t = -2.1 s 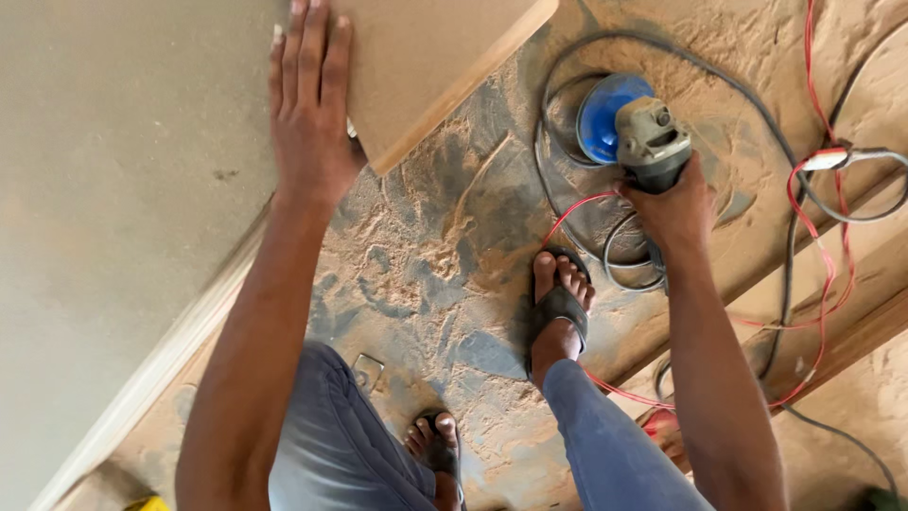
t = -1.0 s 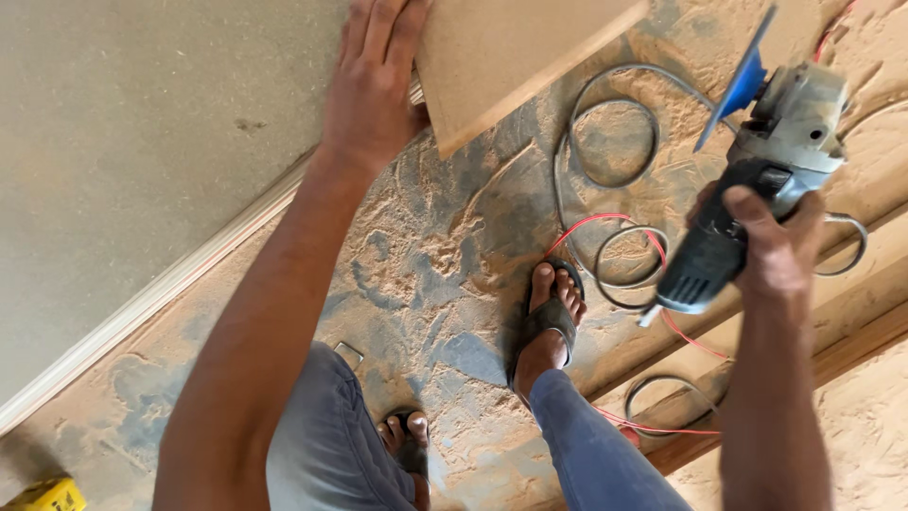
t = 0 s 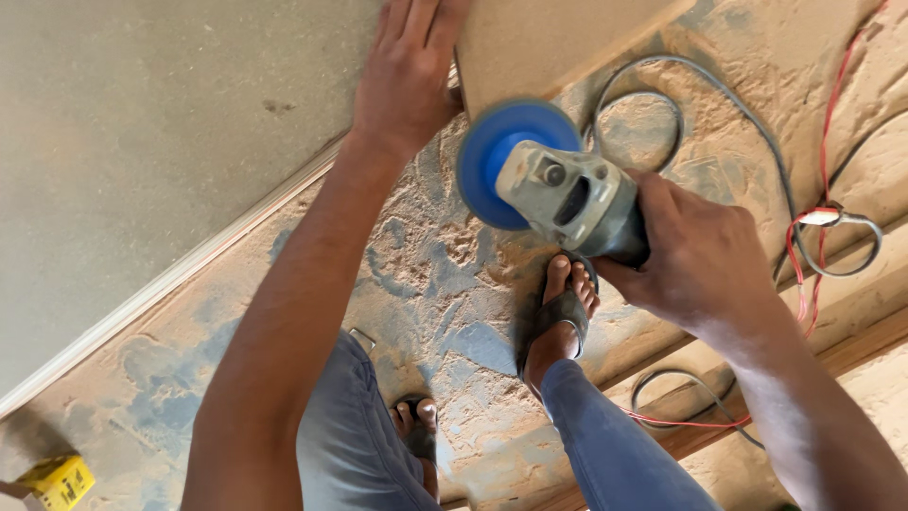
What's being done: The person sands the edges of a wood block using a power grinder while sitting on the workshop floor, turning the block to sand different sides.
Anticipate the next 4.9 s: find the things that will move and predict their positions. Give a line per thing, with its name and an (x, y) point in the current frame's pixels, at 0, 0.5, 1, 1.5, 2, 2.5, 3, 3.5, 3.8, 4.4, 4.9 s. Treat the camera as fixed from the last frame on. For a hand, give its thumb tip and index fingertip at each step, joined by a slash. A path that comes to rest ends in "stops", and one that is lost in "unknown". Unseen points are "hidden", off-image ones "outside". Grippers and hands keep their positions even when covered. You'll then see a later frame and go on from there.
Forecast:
angle grinder with blue disc: (562, 194) (840, 77) (737, 141) (657, 123) (808, 120) (801, 140) (594, 156) (852, 43) (807, 78) (591, 124) (840, 89)
flat brown wood block: (536, 35) (544, 34) (543, 8) (540, 2) outside outside outside outside outside outside outside
left hand: (476, 91)/outside (474, 87)/outside (485, 69)/outside (482, 69)/outside (494, 50)/outside (502, 24)/outside (504, 36)/outside (505, 43)/outside (506, 35)/outside (498, 22)/outside (486, 61)/outside
right hand: (586, 260)/(621, 178) (791, 132)/(857, 82) (689, 196)/(749, 140) (651, 199)/(701, 142) (772, 139)/(785, 122) (822, 154)/(756, 154) (602, 231)/(658, 150) (785, 99)/(853, 51) (740, 142)/(794, 87) (601, 184)/(654, 123) (789, 103)/(824, 85)

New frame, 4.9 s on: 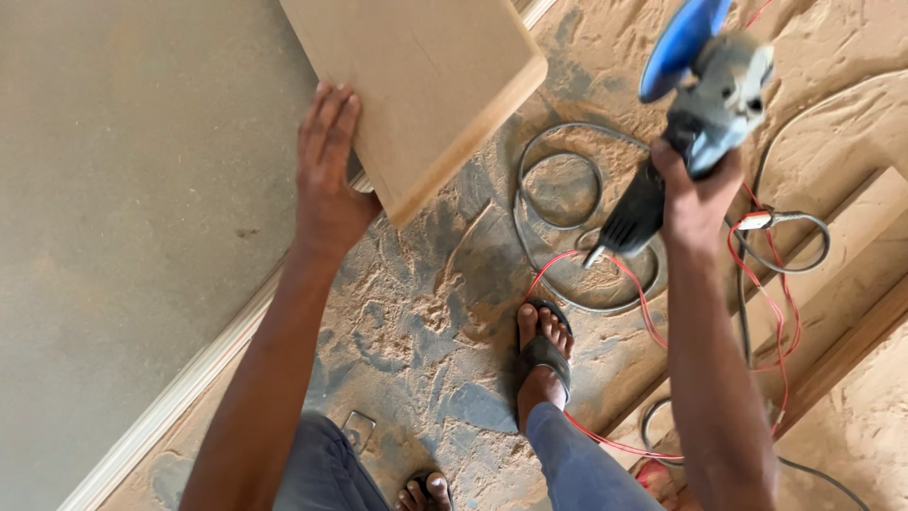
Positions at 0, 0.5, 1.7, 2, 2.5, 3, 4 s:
angle grinder with blue disc: (698, 125) (692, 230) (670, 244) (664, 247) (656, 243) (654, 248) (685, 230)
flat brown wood block: (414, 78) (415, 105) (400, 167) (414, 167) (413, 179) (413, 179) (382, 122)
left hand: (405, 172)/(357, 97) (382, 177)/(391, 113) (482, 217)/(460, 170) (438, 241)/(398, 201) (418, 258)/(365, 239) (454, 202)/(456, 194) (339, 98)/(297, 65)
right hand: (662, 145)/(687, 124) (661, 245)/(672, 232) (643, 260)/(648, 242) (641, 262)/(642, 244) (634, 260)/(634, 245) (633, 268)/(632, 253) (661, 245)/(661, 231)

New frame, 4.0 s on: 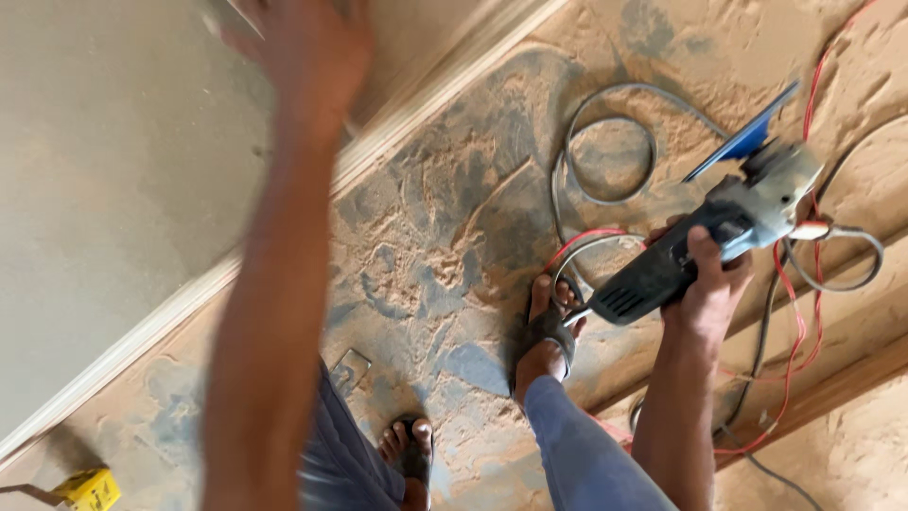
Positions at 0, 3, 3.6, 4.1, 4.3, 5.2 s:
angle grinder with blue disc: (731, 217) (714, 144) (658, 143) (542, 154) (509, 164) (745, 52)
flat brown wood block: (404, 35) (447, 45) (456, 43) (448, 30) (450, 26) (439, 18)
left hand: outside (402, 5)/outside (406, 106)/(349, 12) (422, 98)/(335, 12) (418, 95)/(338, 11) (393, 87)/outside
right hand: (698, 231)/(702, 214) (664, 176)/(708, 149) (613, 196)/(657, 155) (543, 208)/(582, 146) (528, 217)/(554, 149) (677, 128)/(741, 68)

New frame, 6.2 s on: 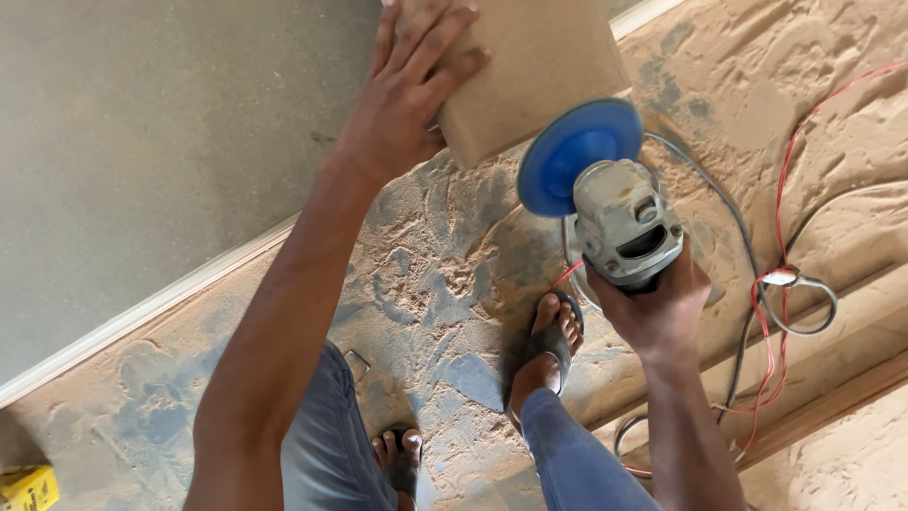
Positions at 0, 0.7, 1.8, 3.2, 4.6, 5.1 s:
angle grinder with blue disc: (619, 217) (686, 228) (553, 195) (661, 152) (662, 147) (747, 118)
flat brown wood block: (525, 57) (508, 50) (517, 27) (508, 53) (505, 66) (510, 65)
left hand: (457, 134)/(483, 57) (465, 115)/(461, 37) (460, 116)/(444, 32) (454, 123)/(443, 41) stops
right hand: (590, 262)/(641, 224) (629, 269)/(666, 234) (561, 252)/(610, 175) (637, 211)/(687, 170) (640, 199)/(693, 142) (699, 180)/(764, 131)

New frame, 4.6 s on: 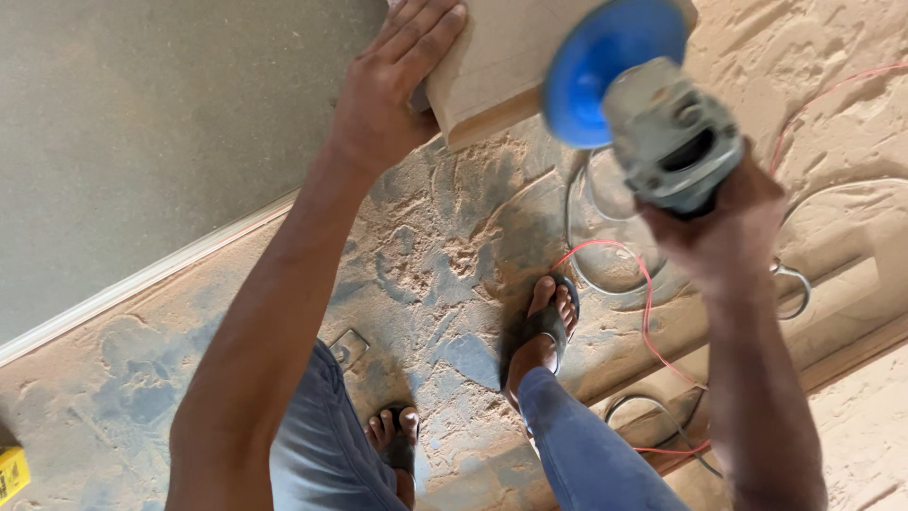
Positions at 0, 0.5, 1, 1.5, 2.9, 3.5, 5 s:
angle grinder with blue disc: (667, 132) (746, 107) (541, 181) (777, 111) (773, 123) (560, 187) (550, 193)
flat brown wood block: (518, 43) (522, 42) (545, 36) (529, 45) (527, 74) (513, 74) (496, 93)
left hand: (459, 95)/(460, 10) (454, 98)/(455, 11) (455, 98)/(455, 12) (454, 96)/(458, 16) (449, 114)/(458, 44) (445, 122)/(455, 49) (438, 130)/(448, 67)
right hand: (642, 183)/(697, 128) (698, 166)/(762, 120) (547, 235)/(593, 170) (715, 169)/(766, 131) (716, 176)/(765, 138) (554, 242)/(600, 197) (549, 248)/(589, 207)

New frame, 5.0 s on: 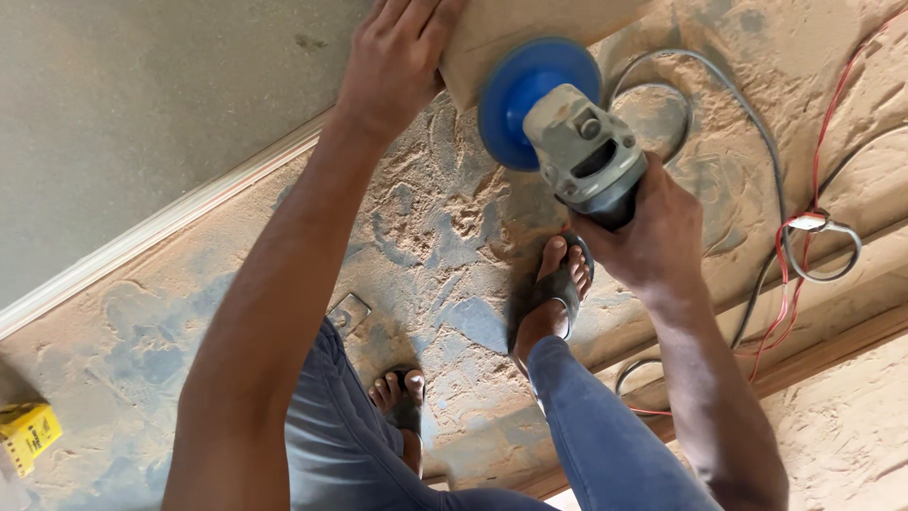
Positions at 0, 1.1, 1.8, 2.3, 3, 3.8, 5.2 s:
angle grinder with blue disc: (576, 145) (664, 138) (588, 148) (810, 99) (563, 165) (848, 98) (762, 98)
flat brown wood block: (518, 21) (523, 42) (537, 24) (538, 31) (535, 33) (537, 26) (518, 17)
left hand: (450, 69)/outside (448, 68)/(446, 1) (449, 71)/outside (453, 76)/outside (450, 73)/outside (451, 74)/outside (439, 67)/outside
right hand: (571, 209)/(621, 162) (643, 201)/(698, 154) (602, 226)/(649, 165) (756, 163)/(818, 123) (570, 240)/(627, 176) (786, 137)/(828, 117) (701, 149)/(760, 113)

